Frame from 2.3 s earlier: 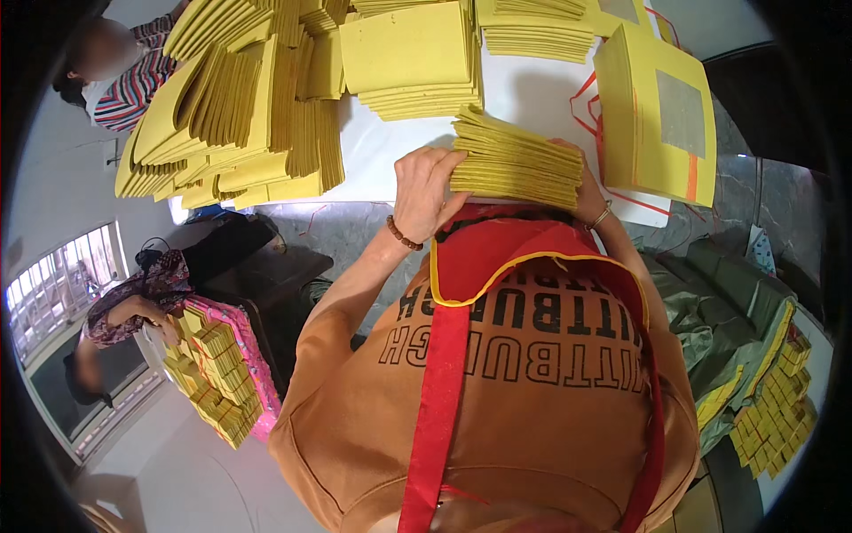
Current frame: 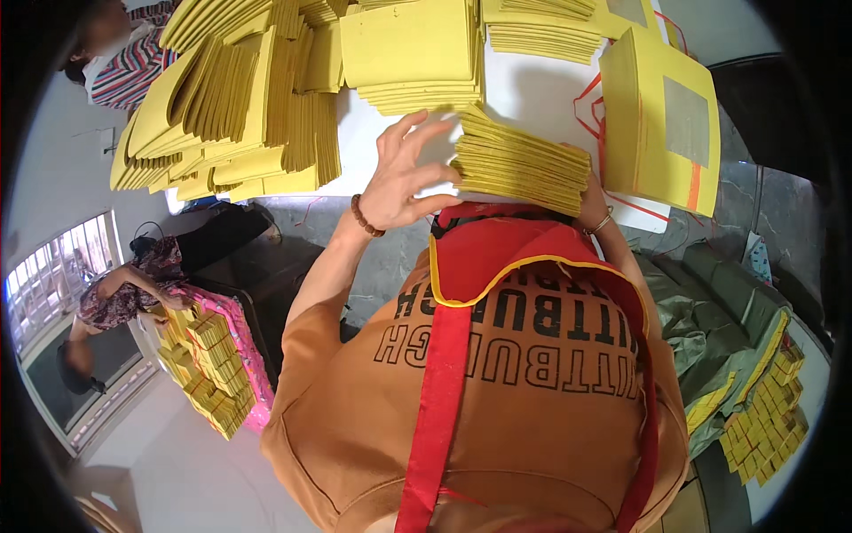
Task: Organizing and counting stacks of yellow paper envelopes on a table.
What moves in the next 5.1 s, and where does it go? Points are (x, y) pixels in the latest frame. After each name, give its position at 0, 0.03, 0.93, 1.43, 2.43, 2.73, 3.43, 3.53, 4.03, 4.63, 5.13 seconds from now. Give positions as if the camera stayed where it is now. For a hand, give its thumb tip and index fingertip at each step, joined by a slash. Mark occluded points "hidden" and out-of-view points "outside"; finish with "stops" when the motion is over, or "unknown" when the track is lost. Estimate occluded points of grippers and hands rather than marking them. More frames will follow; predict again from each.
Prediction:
stack of folded yellow papers: (522, 163) (522, 164) (522, 163) (523, 161) (526, 172) (526, 176) (520, 159) (518, 166) (525, 140) (630, 57) (711, 109)
left hand: (457, 207)/(455, 175) (457, 207)/(456, 177) (464, 204)/(464, 171) (472, 197)/(476, 172) (474, 204)/(449, 107) (476, 204)/(451, 110) (487, 194)/(443, 104) (485, 186)/(454, 113) (474, 155)/(434, 97) (631, 98)/(569, 13) (690, 163)/(669, 23)
right hand: (542, 195)/(559, 148) (542, 195)/(559, 148) (543, 195)/(560, 147) (541, 196)/(558, 148) (549, 199)/(560, 152) (549, 203)/(559, 153) (552, 181)/(563, 142) (544, 182)/(558, 141) (560, 164)/(552, 127) (654, 136)/(657, 93) (688, 176)/(715, 111)

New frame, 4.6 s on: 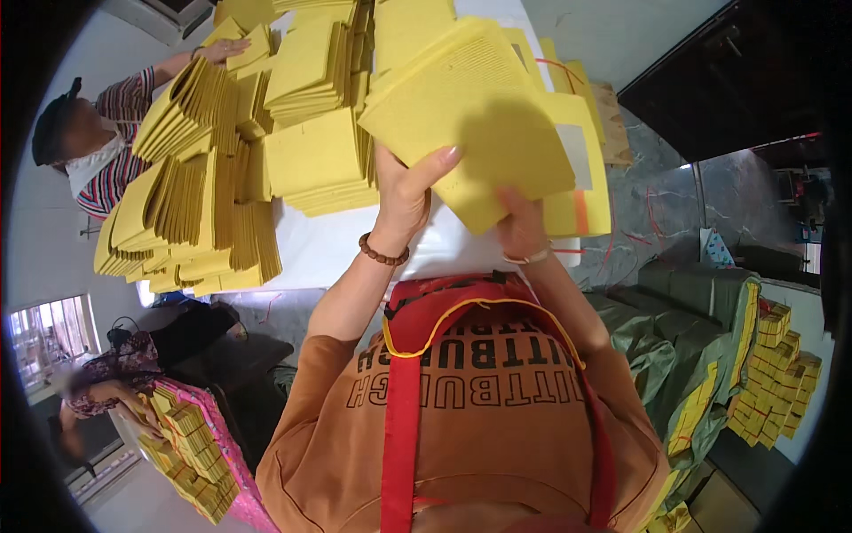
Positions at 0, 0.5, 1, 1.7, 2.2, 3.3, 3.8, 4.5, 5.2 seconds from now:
stack of folded yellow papers: (469, 123) (578, 131) (578, 135) (572, 137) (438, 189) (438, 229) (421, 226) (420, 247) (414, 239)
left hand: (459, 161)/(416, 103) (562, 191)/(508, 72) (566, 190)/(506, 89) (553, 197)/(515, 120) (429, 246)/(419, 213) (430, 285)/(405, 166) (412, 257)/(392, 185) (394, 260)/(378, 226) (378, 280)/(348, 209)
right hand: (506, 182)/(513, 141) (571, 202)/(595, 130) (589, 185)/(622, 101) (558, 185)/(569, 146) (469, 242)/(490, 150) (435, 244)/(437, 206) (430, 258)/(437, 195) (444, 262)/(451, 208) (443, 254)/(439, 207)

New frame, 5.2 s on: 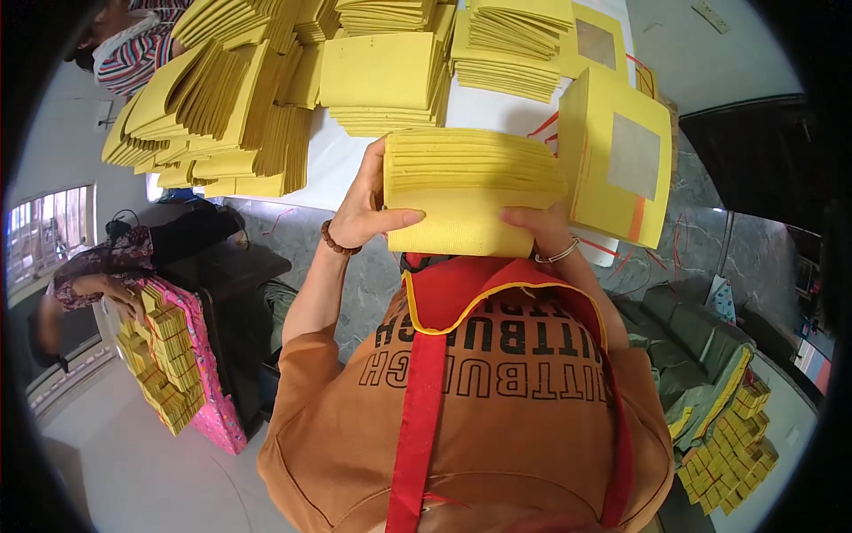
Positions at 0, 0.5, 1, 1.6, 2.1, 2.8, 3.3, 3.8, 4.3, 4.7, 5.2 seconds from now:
stack of folded yellow papers: (470, 189) (506, 128) (543, 133) (545, 132) (548, 128) (552, 135) (537, 136) (520, 139) (460, 193) (379, 191) (366, 166)
left hand: (421, 221)/(406, 136) (398, 155)/(410, 86) (507, 127)/(484, 69) (503, 117)/(492, 66) (520, 119)/(496, 89) (511, 136)/(513, 77) (522, 126)/(497, 84) (519, 128)/(473, 91) (411, 207)/(370, 196) (347, 206)/(350, 188) (338, 178)/(325, 175)
right hand: (496, 214)/(503, 164) (551, 152)/(518, 134) (524, 177)/(506, 141) (551, 158)/(514, 136) (504, 178)/(502, 140) (551, 182)/(507, 136) (556, 148)/(516, 125) (553, 157)/(509, 138) (492, 197)/(478, 178) (411, 202)/(416, 170) (423, 185)/(445, 158)

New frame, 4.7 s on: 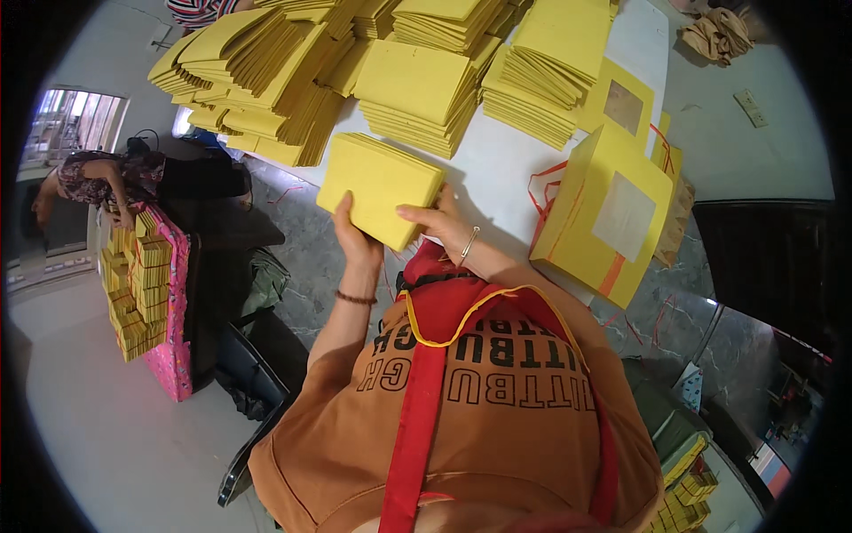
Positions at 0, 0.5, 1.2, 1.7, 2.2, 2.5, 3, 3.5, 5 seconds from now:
stack of folded yellow papers: (381, 188) (377, 164) stops
tall stack of yellow sheets with silver foil: (607, 216) (607, 216) (607, 216) (607, 216) (607, 214) (602, 211) (589, 228) (604, 229) (618, 231)
left hand: (349, 193)/(357, 179) (350, 167)/(339, 161) (344, 155)/(332, 162) (331, 175)/(315, 155) (558, 158)/(561, 163) (563, 174)/(574, 180) (547, 194)/(553, 194) (548, 179)/(557, 173) (575, 254)/(572, 251)
right hand: (406, 206)/(420, 179) (422, 194)/(451, 177) (422, 176)/(452, 143) (487, 205)/(497, 157) (667, 250)/(652, 225) (640, 236)/(622, 216) (625, 253)/(610, 235) (663, 260)/(656, 227) (646, 271)/(609, 259)

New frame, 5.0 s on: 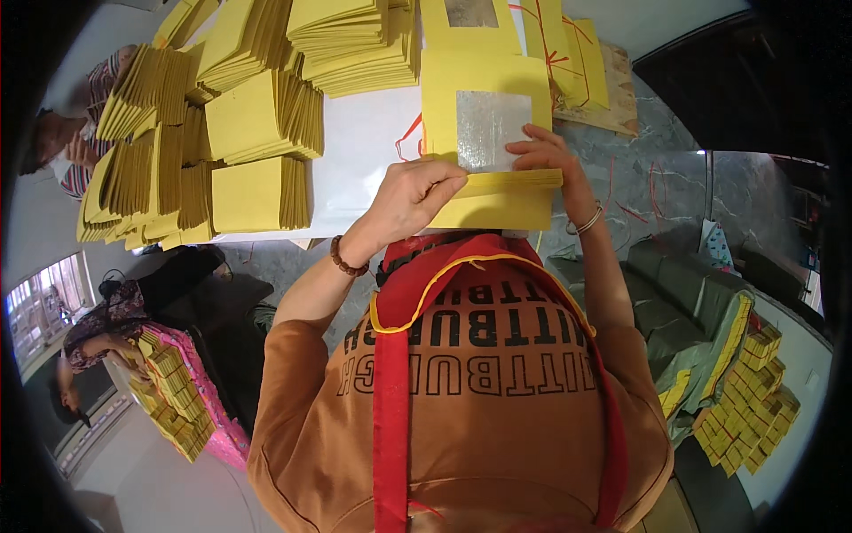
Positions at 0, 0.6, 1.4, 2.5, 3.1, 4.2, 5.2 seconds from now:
thin bunch of yellow foil sheets: (490, 141) (488, 136) (489, 135) (487, 156) (487, 124) (492, 117) (488, 113)
left hand: (460, 182)/(458, 180) (452, 174)/(453, 177) (440, 172)/(451, 151) (442, 197)/(446, 175) (442, 134)/(437, 132) (493, 146)/(494, 102) (459, 116)/(456, 78)
right hand: (559, 158)/(516, 165) (543, 181)/(520, 151) (527, 174)/(519, 150) (532, 198)/(525, 183) (530, 148)/(532, 122) (529, 134)/(533, 118) (460, 151)/(478, 100)

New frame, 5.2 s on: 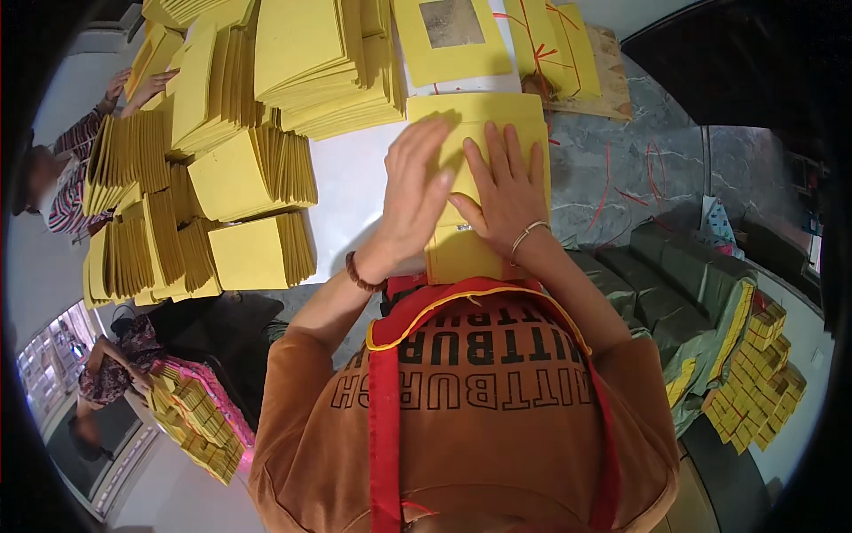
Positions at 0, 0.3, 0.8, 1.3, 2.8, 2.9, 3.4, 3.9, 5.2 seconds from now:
thin bunch of yellow foil sheets: (485, 171) (479, 171) (480, 166) (350, 170) (368, 159) (367, 160) (363, 162) (362, 176) (362, 176)
left hand: (454, 176)/(447, 128) (493, 229)/(487, 158) (491, 201)/(496, 159) (350, 189)/(345, 159) (388, 186)/(375, 155) unknown
right hand: (457, 197)/(472, 141) (471, 190)/(491, 133) (532, 149)/(535, 105) (586, 141)/(576, 120) (551, 160)/(532, 152) (561, 157)/(540, 145) (511, 205)/(502, 166) (503, 208)/(494, 191) (513, 236)/(514, 191)

